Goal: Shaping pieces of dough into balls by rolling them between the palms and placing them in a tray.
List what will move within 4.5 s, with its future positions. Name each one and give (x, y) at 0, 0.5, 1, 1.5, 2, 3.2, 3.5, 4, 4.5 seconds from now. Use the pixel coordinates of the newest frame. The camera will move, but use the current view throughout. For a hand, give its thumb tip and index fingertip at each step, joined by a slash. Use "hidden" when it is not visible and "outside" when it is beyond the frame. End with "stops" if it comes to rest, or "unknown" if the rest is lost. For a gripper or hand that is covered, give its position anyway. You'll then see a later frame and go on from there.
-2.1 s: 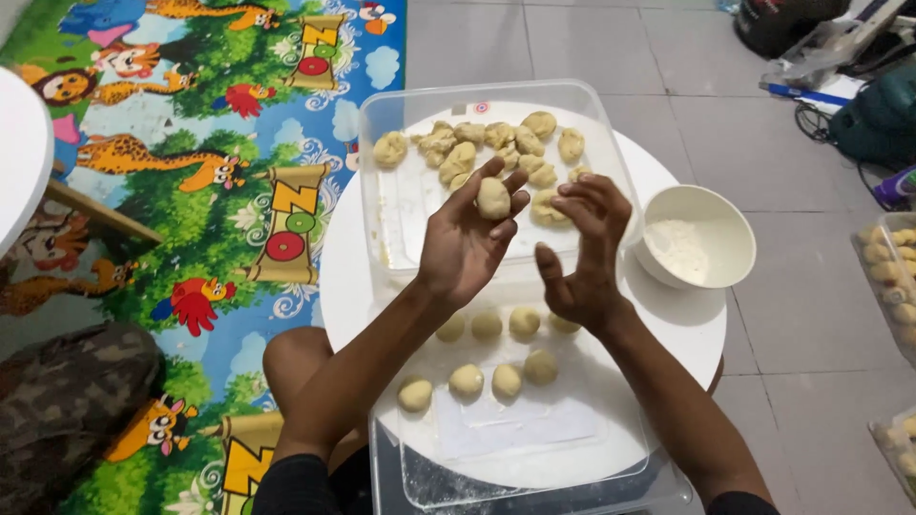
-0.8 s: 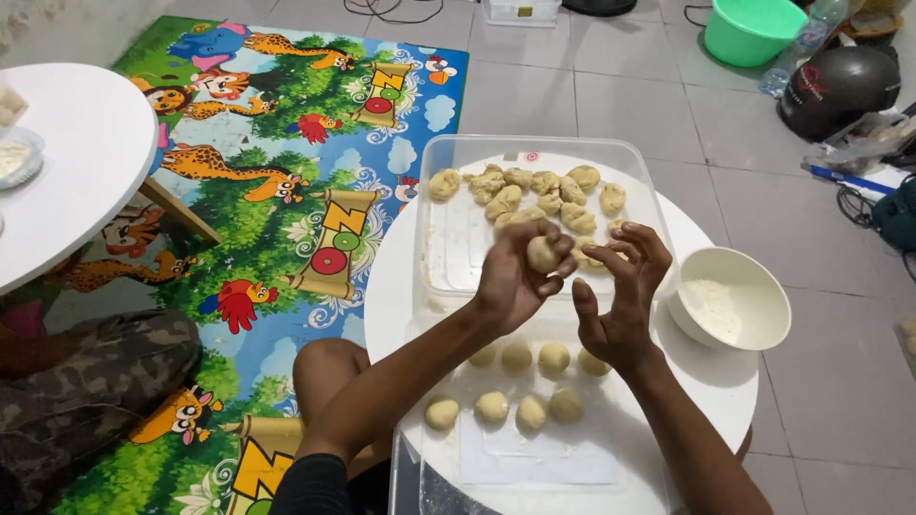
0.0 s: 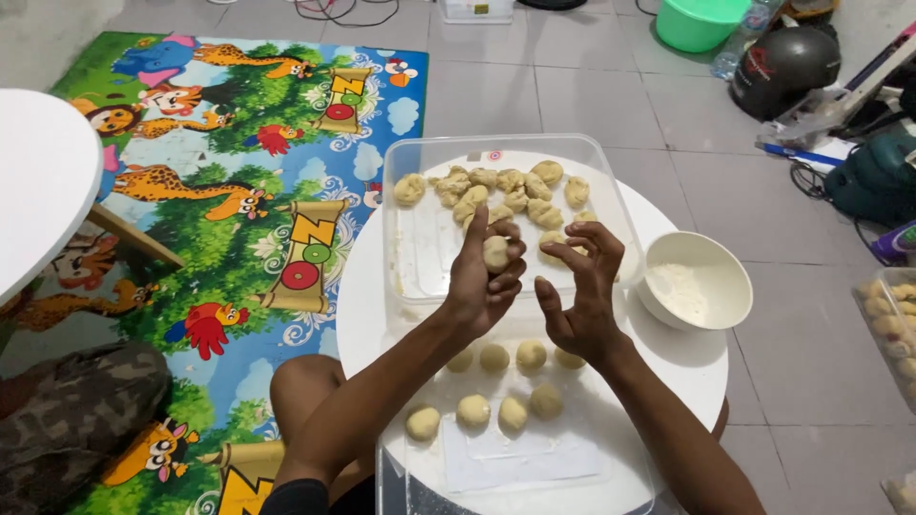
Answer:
small smooth dough ball: (495, 253) (506, 271) (512, 268) (514, 264) (512, 266) (512, 268) (513, 269) (506, 281) hidden
left hand: (477, 207)/(511, 235) (495, 217)/(548, 248) (513, 219)/(545, 240) (510, 217)/(546, 243) (512, 218)/(547, 239) (502, 212)/(541, 213) (502, 212)/(541, 210) (503, 230)/(540, 231) (495, 303)/(514, 256)
right hand: (537, 278)/(542, 242) (500, 295)/(510, 249) (501, 263)/(518, 247) (500, 276)/(516, 245) (499, 282)/(515, 252) (507, 279)/(509, 257) (498, 280)/(513, 252) (490, 295)/(507, 264) (469, 321)/(460, 247)

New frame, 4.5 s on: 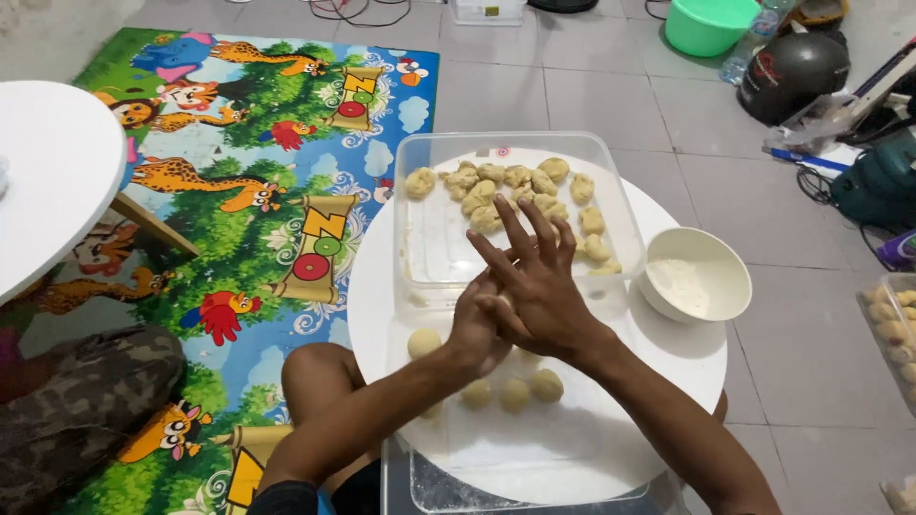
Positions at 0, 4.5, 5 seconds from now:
left hand: (499, 291)/(518, 247) (587, 298)/(608, 277) (575, 326)/(590, 280)
right hand: (475, 303)/(467, 234) (507, 478)/(461, 377) (512, 440)/(466, 315)

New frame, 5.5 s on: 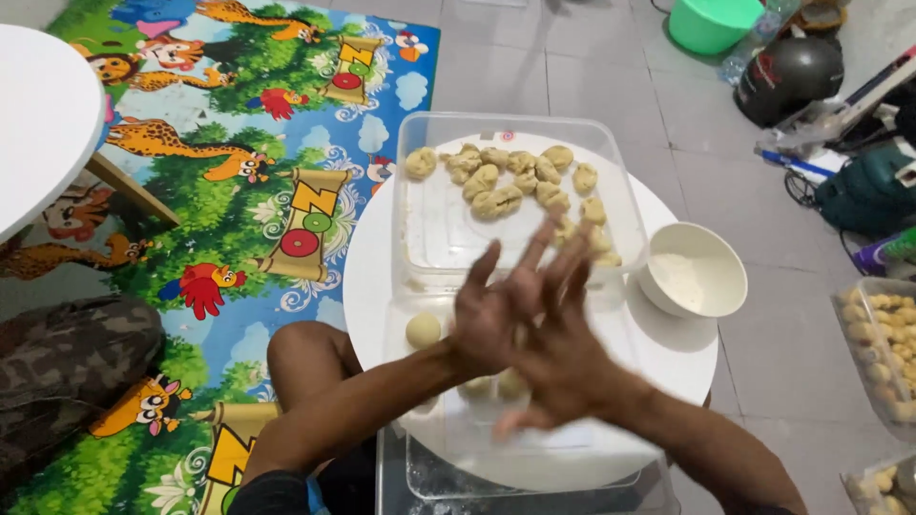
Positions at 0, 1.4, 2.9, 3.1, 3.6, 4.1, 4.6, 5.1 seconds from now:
small smooth dough ball: (521, 335) hidden (524, 331) hidden hidden hidden (486, 300) (478, 298)
left hand: (580, 296)/(593, 257) (568, 298)/(570, 240) (513, 260)/(567, 234) (451, 275)/(501, 199) (500, 404)/(508, 291) (440, 246)/(512, 191) (483, 254)/(508, 241) (471, 257)/(517, 246)
right hand: (498, 439)/(442, 332) (496, 407)/(447, 269) (507, 453)/(448, 327) (518, 478)/(476, 328) (504, 468)/(438, 325) (480, 425)/(477, 294) (508, 286)/(476, 200) (490, 319)/(479, 281)

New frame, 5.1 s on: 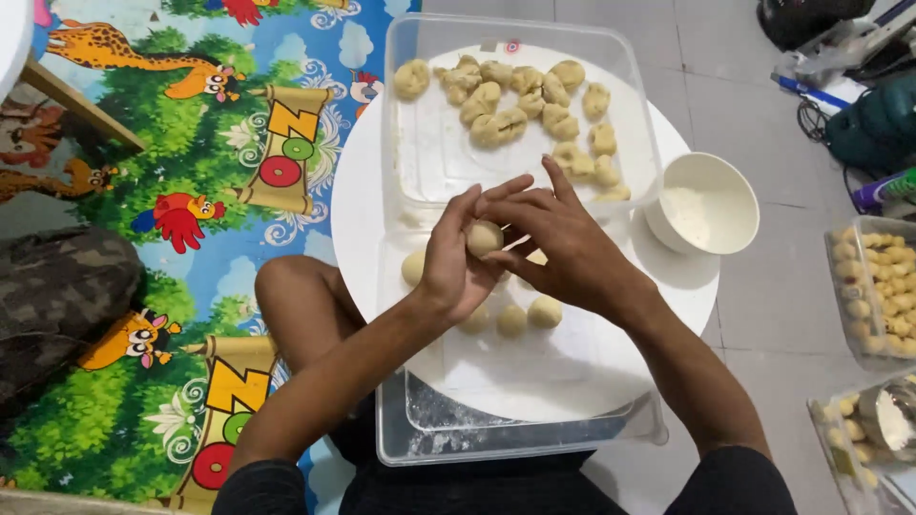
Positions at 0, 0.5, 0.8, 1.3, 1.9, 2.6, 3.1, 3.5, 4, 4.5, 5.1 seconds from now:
small smooth dough ball: (484, 237) (485, 236) (493, 248) (489, 249) (494, 248) (494, 257) (501, 264) (500, 271) (497, 272) (494, 271) (544, 262)
left hand: (479, 193)/(529, 182) (473, 187)/(516, 182) (493, 192)/(533, 208) (487, 188)/(546, 197) (490, 192)/(547, 205) (491, 202)/(543, 218) (504, 214)/(531, 226) (510, 215)/(530, 229) (500, 213)/(542, 227) (493, 219)/(529, 214) (461, 225)/(490, 191)
right hand: (495, 260)/(486, 219) (478, 250)/(485, 217) (498, 267)/(495, 235) (492, 268)/(495, 239) (490, 263)/(495, 236) (484, 271)/(491, 238) (485, 271)/(497, 250) (487, 276)/(498, 250) (493, 290)/(493, 248) (478, 279)/(484, 239) (538, 279)/(540, 249)

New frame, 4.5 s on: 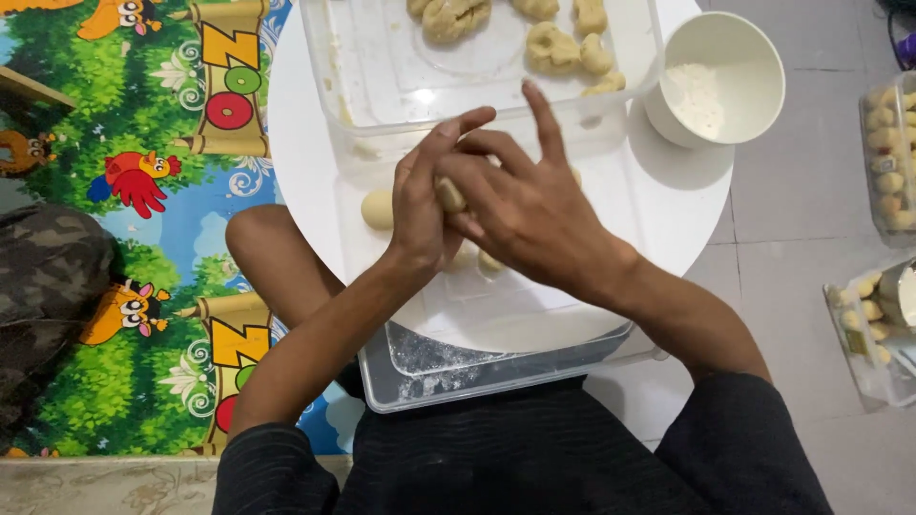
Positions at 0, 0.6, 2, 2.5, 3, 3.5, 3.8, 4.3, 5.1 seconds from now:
small smooth dough ball: (451, 195) (510, 178) hidden hidden (568, 233) stops
rough lump of dough: (595, 54) (595, 54) (595, 54) (595, 54) (595, 54) (594, 53) (593, 52) (511, 25) (503, 53)
left hand: (442, 128)/(492, 115) (397, 143)/(433, 91) (310, 224)/(304, 195) (313, 223)/(306, 197) (316, 236)/(307, 206) (300, 242)/(292, 218) (304, 242)/(298, 218) (458, 79)/outside (492, 60)/(486, 37)
right hand: (440, 205)/(438, 155) (510, 197)/(507, 160) (537, 254)/(522, 215) (538, 262)/(527, 233) (627, 64)/(608, 30) (597, 86)/(589, 56) (614, 72)/(591, 53) (501, 57)/(510, 6) (507, 53)/(487, 87)

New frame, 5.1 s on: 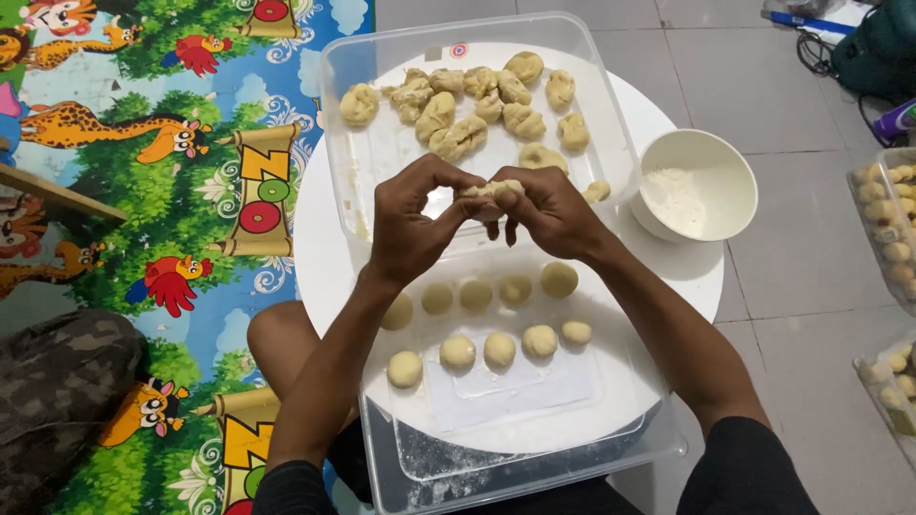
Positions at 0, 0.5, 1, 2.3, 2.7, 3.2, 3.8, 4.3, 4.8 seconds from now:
rough lump of dough: (494, 195) (511, 184) (499, 185) (494, 178) (477, 171) (478, 190) (479, 179) (501, 222) (505, 228)
left hand: (486, 195)/(480, 179) (500, 214)/(495, 184) (487, 206)/(474, 154) (472, 183)/(459, 147) (494, 197)/(480, 149) (483, 196)/(489, 181) (483, 193)/(493, 166) (516, 236)/(522, 211) (525, 253)/(525, 183)
right hand: (499, 188)/(485, 211) (521, 176)/(517, 209) (484, 201)/(494, 186) (502, 192)/(495, 172) (483, 191)/(487, 166) (477, 219)/(477, 183) (490, 200)/(508, 215) (520, 219)/(473, 227) (513, 201)/(492, 240)

